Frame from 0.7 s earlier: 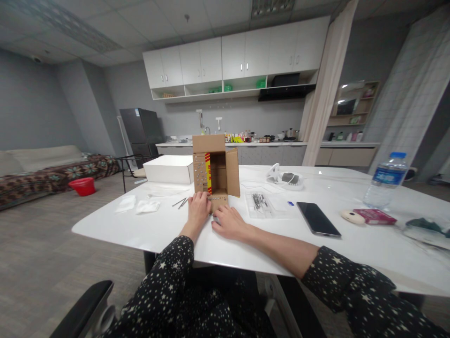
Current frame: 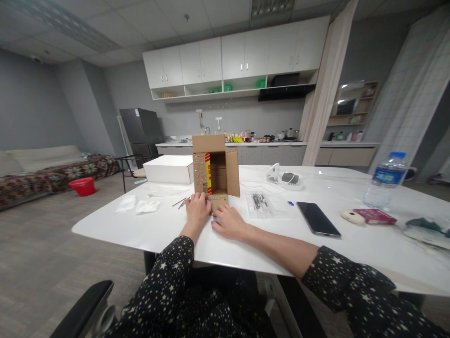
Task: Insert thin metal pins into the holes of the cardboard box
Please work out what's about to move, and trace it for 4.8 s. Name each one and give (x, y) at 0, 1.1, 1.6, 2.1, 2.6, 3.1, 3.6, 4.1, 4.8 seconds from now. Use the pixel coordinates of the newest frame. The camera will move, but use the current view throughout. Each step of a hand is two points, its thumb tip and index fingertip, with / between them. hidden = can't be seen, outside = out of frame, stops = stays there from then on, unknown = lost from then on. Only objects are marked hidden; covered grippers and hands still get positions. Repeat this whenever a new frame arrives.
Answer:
thin metal pin: hidden (205, 192) (212, 197) (212, 200) (212, 199) hidden hidden hidden (209, 196)
left hand: (207, 200)/(207, 199) (205, 193)/(206, 192) (213, 200)/(215, 199) (214, 203)/(216, 202) (212, 202)/(214, 201) (208, 201)/(211, 198) stops

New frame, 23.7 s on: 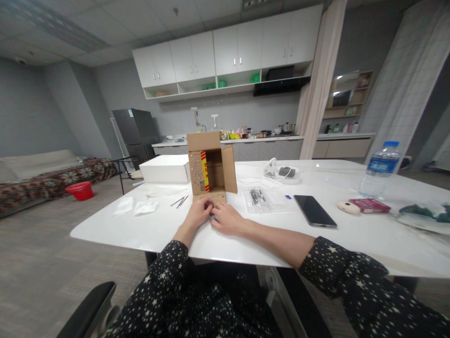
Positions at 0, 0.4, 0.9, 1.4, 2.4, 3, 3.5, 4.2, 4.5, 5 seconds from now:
left hand: (211, 206)/(214, 206) (211, 206)/(214, 206) (212, 206)/(214, 206) (212, 205)/(215, 206) (206, 201)/(208, 200) (207, 204)/(212, 196) (209, 203)/(213, 199) (208, 200)/(212, 196) stops

